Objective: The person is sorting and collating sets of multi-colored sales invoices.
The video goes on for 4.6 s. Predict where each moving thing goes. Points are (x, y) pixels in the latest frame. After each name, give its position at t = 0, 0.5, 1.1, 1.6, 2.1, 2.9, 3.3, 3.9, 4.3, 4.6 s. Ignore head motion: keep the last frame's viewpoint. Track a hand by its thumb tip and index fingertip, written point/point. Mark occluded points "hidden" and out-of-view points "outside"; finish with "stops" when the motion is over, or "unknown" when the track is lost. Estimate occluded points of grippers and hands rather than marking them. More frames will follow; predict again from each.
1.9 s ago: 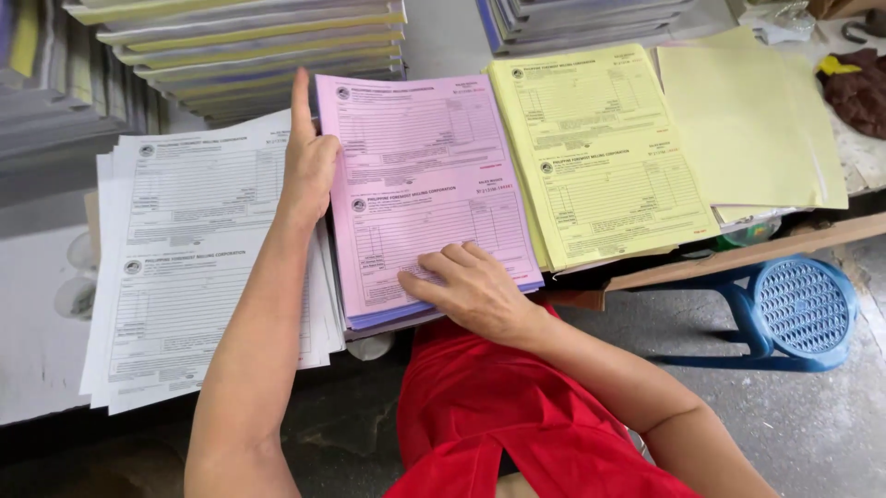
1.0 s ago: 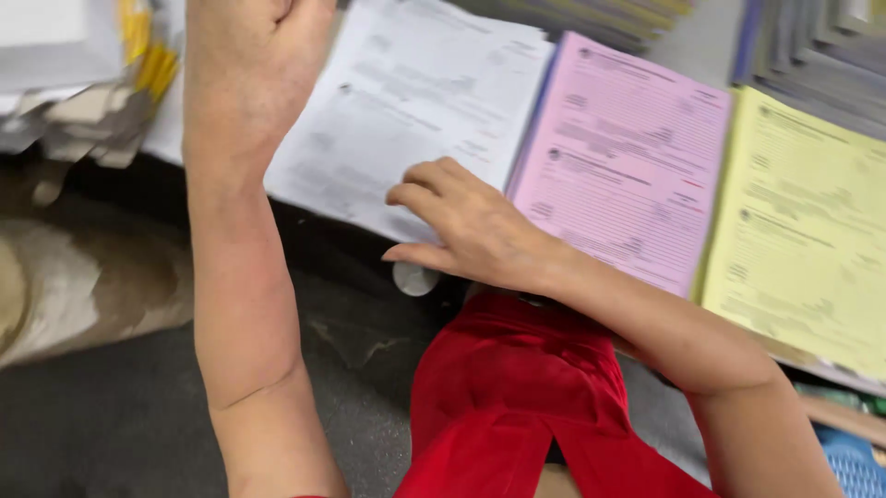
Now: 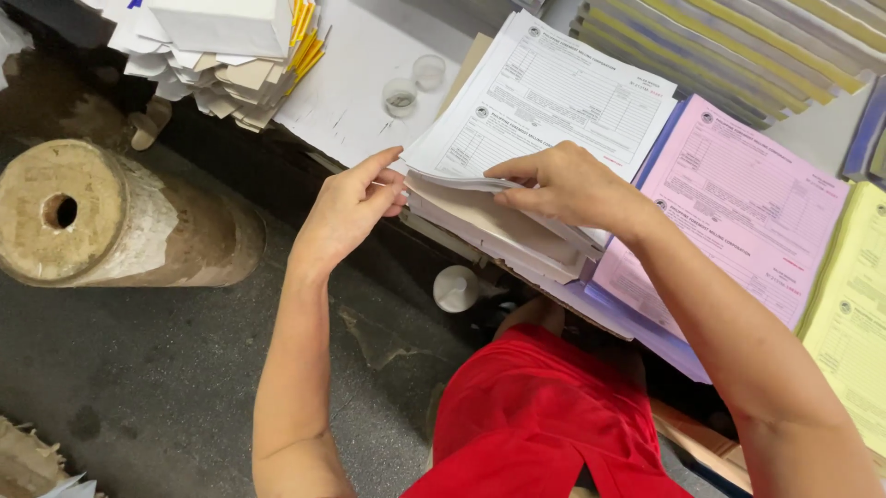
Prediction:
stack of white invoices: (547, 118) (584, 113) (725, 255) (662, 278) (626, 302) (791, 221) (749, 196) (724, 244) (629, 249) (671, 284)
left hand: (392, 185)/(401, 149) (484, 121)/(488, 89) (679, 145)/(688, 97) (674, 203)/(705, 167) (628, 203)/(663, 156) (707, 148)/(716, 103) (676, 145)/(671, 102) (674, 164)/(726, 141) (634, 150)/(654, 125) (643, 210)/(713, 171)
right hand: (504, 199)/(491, 176) (527, 170)/(523, 112) outside (763, 273)/(786, 231) (692, 292)/(692, 254) outside outside (831, 246)/(840, 228) (737, 293)/(732, 246) (796, 283)/(809, 244)

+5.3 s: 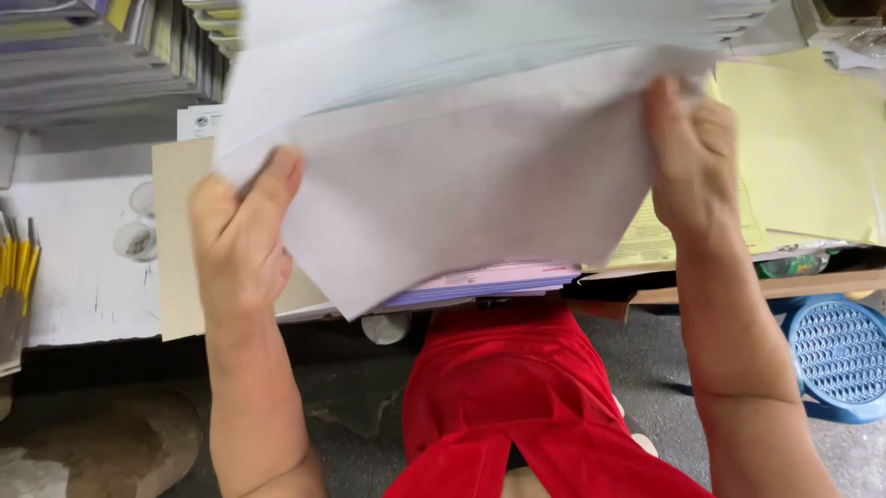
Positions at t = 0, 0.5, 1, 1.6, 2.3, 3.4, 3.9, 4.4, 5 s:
stack of white invoices: (471, 152) (455, 175) (461, 167) (482, 161) (491, 227) (446, 162) (261, 180) (253, 210) (266, 204)
left hand: (295, 169)/(314, 170) (276, 238)/(207, 154) (332, 225)/(289, 184) (371, 177)/(370, 137) (413, 224)/(447, 164) (321, 203)/(295, 169) (89, 148)/(186, 164) (198, 205)/(197, 175) (126, 258)/(82, 212)
right hand: (663, 85)/(639, 121) (660, 157)/(673, 79) (574, 174)/(589, 141) (570, 143)/(565, 133) (569, 170)/(558, 144) (565, 177)/(595, 136) (269, 271)/(262, 268) (272, 344)/(245, 294) (273, 299)/(274, 294)

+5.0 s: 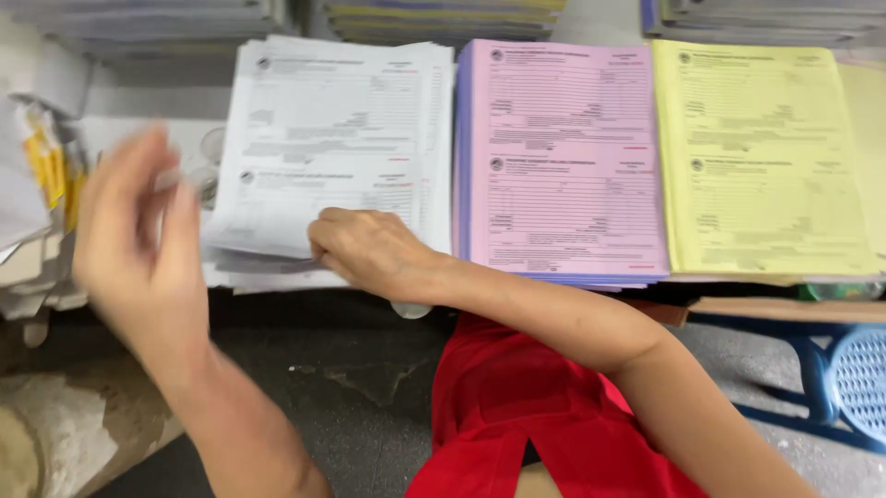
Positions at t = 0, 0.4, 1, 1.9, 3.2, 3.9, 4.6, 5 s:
bundle of collated multi-colored invoices: hidden (296, 167) (566, 145) (670, 64) (533, 140) (776, 127) (762, 135) (747, 113)
single white invoice sheet: hidden hidden (330, 181) (428, 155) (413, 164) hidden hidden hidden
single white invoice sheet: hidden hidden hidden hidden hidden (334, 168) (486, 133) (507, 156)
left hand: (192, 195)/(154, 139) (357, 313)/(349, 268) (347, 291)/(335, 288) (485, 258)/(502, 239) (491, 269)/(503, 262) (328, 282)/(320, 270) (522, 264)/(533, 245) (520, 263)/(516, 253)
right hand: (325, 256)/(327, 250) (345, 195)/(344, 191) (557, 291)/(555, 254) (698, 178)/(705, 173) (528, 273)/(510, 228) (818, 251)/(808, 213) (767, 248)/(761, 231) (798, 186)/(789, 173)

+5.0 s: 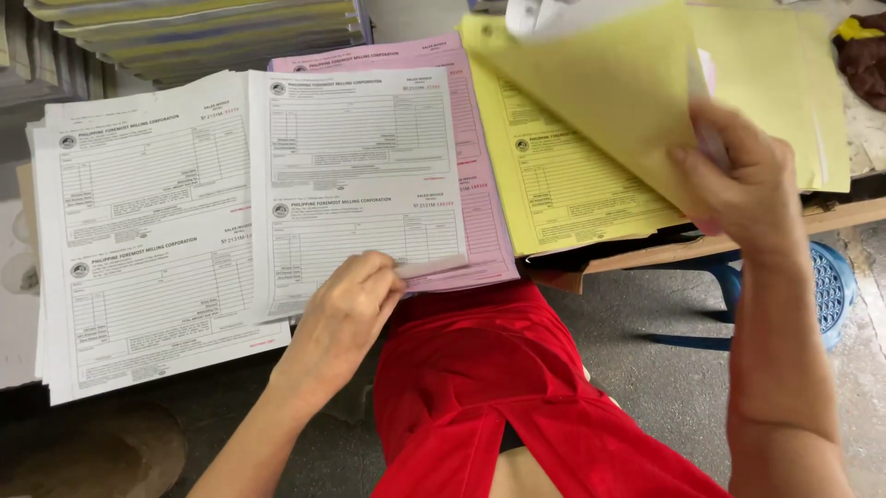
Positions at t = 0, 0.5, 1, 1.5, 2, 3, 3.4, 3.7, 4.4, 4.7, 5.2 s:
bundle of collated multi-colored invoices: (609, 90) (399, 143) (707, 99) (606, 108) (381, 140) (650, 20) (611, 122) (624, 137) (665, 104) (440, 142) (792, 36)
single white invoice sheet: hidden hidden (163, 228) (138, 221) (313, 281) hidden hidden hidden hidden hidden hidden
single white invoice sheet: hidden hidden hidden hidden hidden (180, 225) (164, 233) (179, 238) (374, 194) (289, 258) hidden
left hand: (397, 295)/(393, 285) (354, 298)/(354, 250) (148, 359)/(145, 351) (199, 321)/(236, 297) (391, 321)/(404, 284) (252, 348)/(213, 280) (174, 369)/(167, 361) (158, 343)/(143, 332) (394, 304)/(392, 294) (396, 299)/(401, 278) (173, 349)/(164, 322)
right hand: (670, 158)/(661, 145) (395, 262)/(391, 228) (706, 207)/(713, 220) (656, 210)/(655, 199) (462, 244)/(444, 231) (659, 82)/(665, 16) (636, 236)/(634, 228) (645, 253)/(639, 228) (668, 149)/(666, 120) (423, 331)/(408, 269) (752, 120)/(750, 85)

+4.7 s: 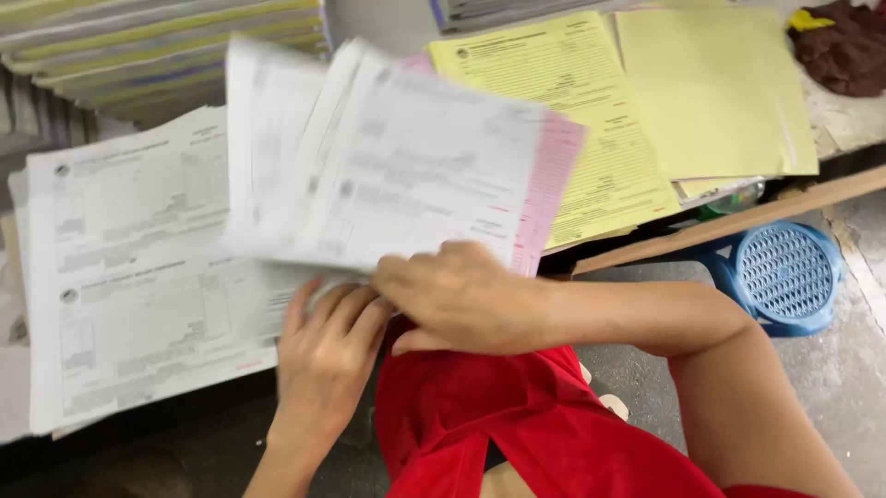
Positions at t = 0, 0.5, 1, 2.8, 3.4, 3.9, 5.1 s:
bundle of collated multi-colored invoices: (401, 166) (686, 37) (562, 114) (591, 69) (531, 103) (513, 53) (425, 97)
single white invoice sheet: hidden (146, 268) (94, 273) hidden hidden hidden hidden
left hand: (379, 318)/(381, 298) (173, 397)/(162, 370) (92, 410)/(91, 406) (547, 268)/(549, 231) (538, 218)/(523, 216) (350, 146)/(189, 68) (315, 138)/(171, 29)
right hand: (406, 346)/(385, 288) (669, 114)/(659, 83) (619, 221)/(614, 211) (531, 144)/(544, 68) (593, 168)/(577, 154) (735, 95)/(789, 38) (606, 63)/outside

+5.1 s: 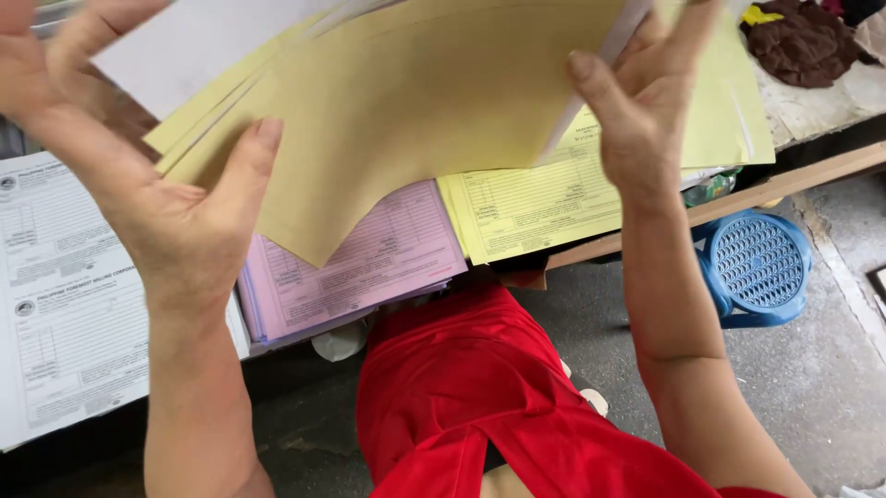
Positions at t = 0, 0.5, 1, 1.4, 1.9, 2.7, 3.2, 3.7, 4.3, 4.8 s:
bundle of collated multi-colored invoices: (388, 97) (371, 86) (353, 80) (361, 96) (714, 71) hidden hidden hidden hidden hidden
left hand: (276, 139)/(107, 27) (249, 106)/(191, 55) (244, 78)/(185, 27) (237, 130)/(140, 64) (345, 237)/(339, 211) (370, 236)/(371, 217) (382, 248)/(377, 260) outside outside (114, 319)/(103, 309)
right hand: (571, 63)/outside (504, 33)/outside (537, 9)/outside (513, 53)/(529, 7) (740, 104)/(770, 87) (569, 160)/(579, 198) (522, 167)/(531, 205) (223, 304)/(201, 299) (5, 285)/(0, 278) (138, 281)/(142, 279)

